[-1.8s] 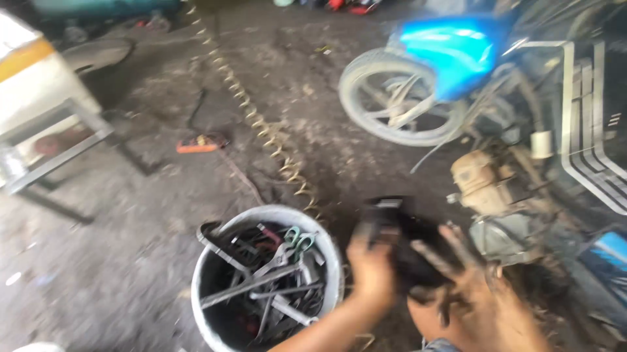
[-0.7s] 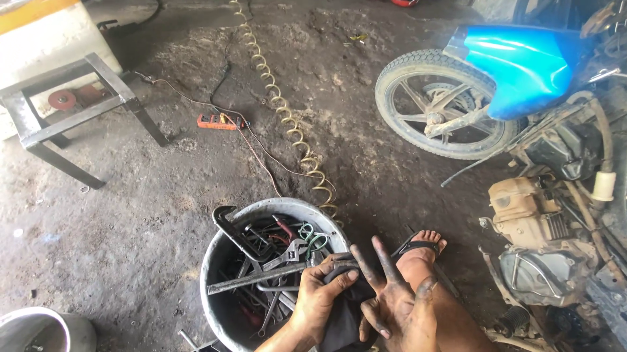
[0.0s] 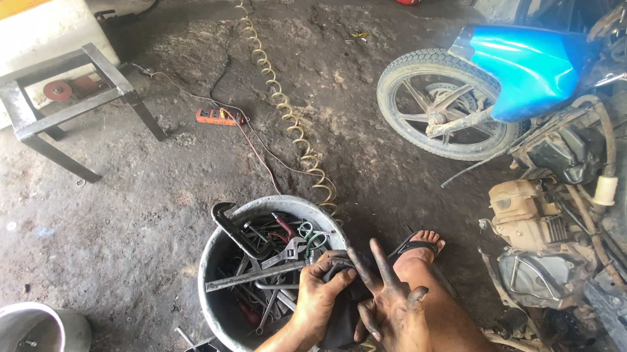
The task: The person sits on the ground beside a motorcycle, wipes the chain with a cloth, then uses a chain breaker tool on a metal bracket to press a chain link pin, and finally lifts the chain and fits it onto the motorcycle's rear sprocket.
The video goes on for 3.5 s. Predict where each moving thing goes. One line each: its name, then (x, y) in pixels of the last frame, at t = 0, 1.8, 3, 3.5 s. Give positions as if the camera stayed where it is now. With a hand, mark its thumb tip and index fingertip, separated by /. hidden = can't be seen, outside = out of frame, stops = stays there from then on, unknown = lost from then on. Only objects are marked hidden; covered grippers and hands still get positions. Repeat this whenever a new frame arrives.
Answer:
black cloth: (345, 301) (343, 295) (254, 286) (304, 322)
left hand: (354, 274)/(356, 266) (328, 275)/(334, 262) (210, 246)/(229, 234) (112, 333)/(123, 329)

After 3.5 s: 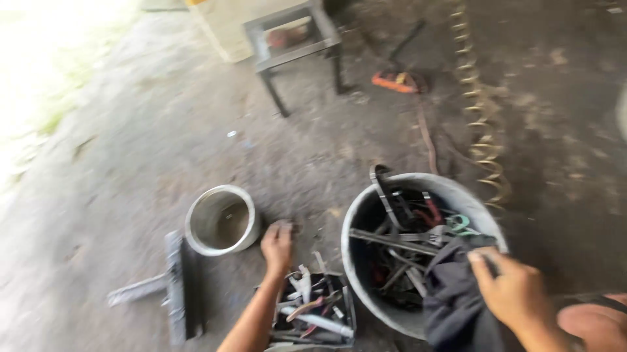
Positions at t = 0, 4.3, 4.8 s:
right hand: (470, 259)/(474, 252) outside outside

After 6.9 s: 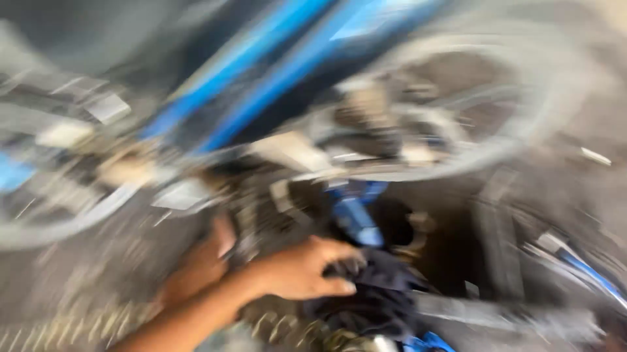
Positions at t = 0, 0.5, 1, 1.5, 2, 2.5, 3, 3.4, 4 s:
left hand: (346, 294)/(354, 268) outside outside outside outside outside outside outside outside

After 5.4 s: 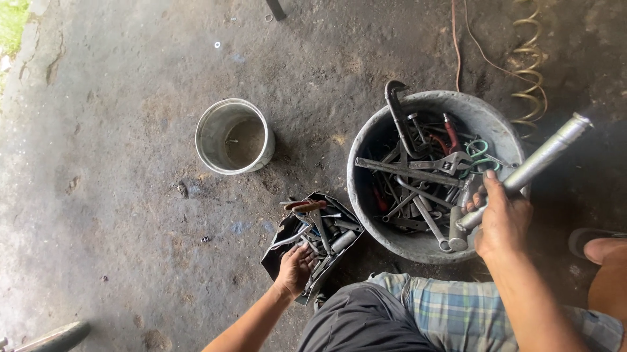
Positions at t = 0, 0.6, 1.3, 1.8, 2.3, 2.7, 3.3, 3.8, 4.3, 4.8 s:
metal hammer: (514, 181) outside outside outside outside stops
left hand: (304, 244)/(306, 244) (378, 205)/(386, 192) outside unknown
right hand: (488, 173)/(489, 176) outside outside outside outside outside outside outside outside outside

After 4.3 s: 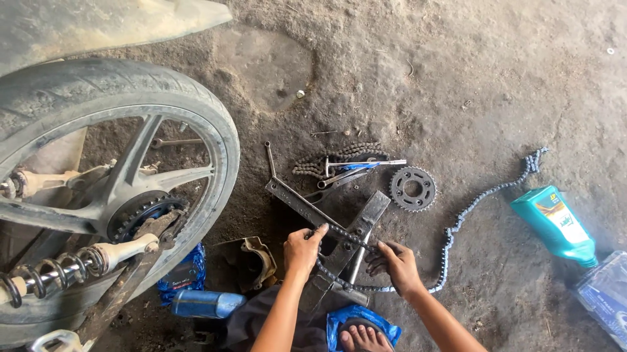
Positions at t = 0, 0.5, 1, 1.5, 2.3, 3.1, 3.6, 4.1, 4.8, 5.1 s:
long silver drive chain: (446, 259) (446, 259) (442, 259) (442, 259) (437, 262) (438, 257) (439, 258) (408, 296) (441, 255) (437, 255)
metal hammer: (356, 269) (356, 269) (356, 269) (356, 266) (438, 242) (378, 263) (421, 258) (442, 242) (379, 232) (381, 223)
left hand: (325, 225)/(318, 242) (327, 224)/(313, 233) (324, 235)/(318, 248) (327, 231)/(309, 237) (327, 230)/(311, 237) (325, 236)/(318, 249) (325, 237)/(317, 250) (325, 237)/(318, 251) (322, 238)/(311, 246) (324, 235)/(321, 256)
right hand: (382, 243)/(372, 249) (353, 249)/(354, 232) (356, 245)/(353, 234) (365, 267)/(354, 257) (441, 260)/(447, 257) (380, 279)/(391, 278) (410, 273)/(410, 259) (403, 252)/(407, 251) (362, 232)/(371, 237) (368, 230)/(377, 236)

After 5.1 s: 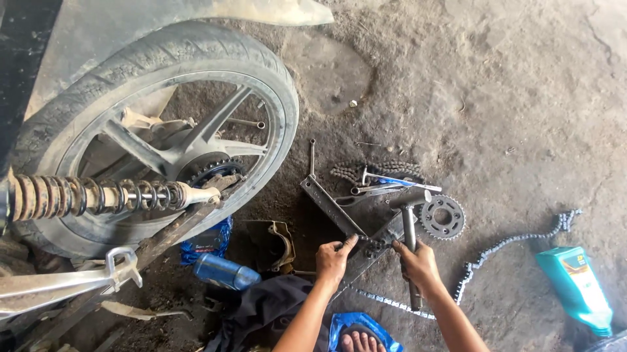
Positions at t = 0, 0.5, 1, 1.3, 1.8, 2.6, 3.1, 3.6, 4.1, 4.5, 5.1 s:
long silver drive chain: (462, 282) (461, 283) (463, 281) (421, 314) (433, 315) (436, 308) (424, 294) (419, 292) (417, 292) (415, 295) (352, 294)
metal hammer: (410, 240) (417, 233) (407, 271) (473, 295) (488, 287) (442, 224) (436, 232) stops
left hand: (355, 237)/(345, 256) (354, 239)/(343, 253) (356, 240)/(338, 244) (357, 238)/(339, 241) (356, 238)/(344, 251) (357, 236)/(344, 246) (367, 226)/(341, 222) (362, 225)/(347, 216) (321, 206)/(321, 196) (239, 275)/(246, 277) (271, 313)/(276, 312)
right hand: (394, 243)/(402, 251) (404, 252)/(411, 257) (407, 289)/(417, 292) (444, 293)/(443, 287) (442, 289)/(443, 283) (437, 250)/(454, 249) (376, 321)/(366, 301) (312, 261)/(313, 253) (322, 260)/(318, 250) (346, 251)/(346, 240) (281, 349)/(268, 296)

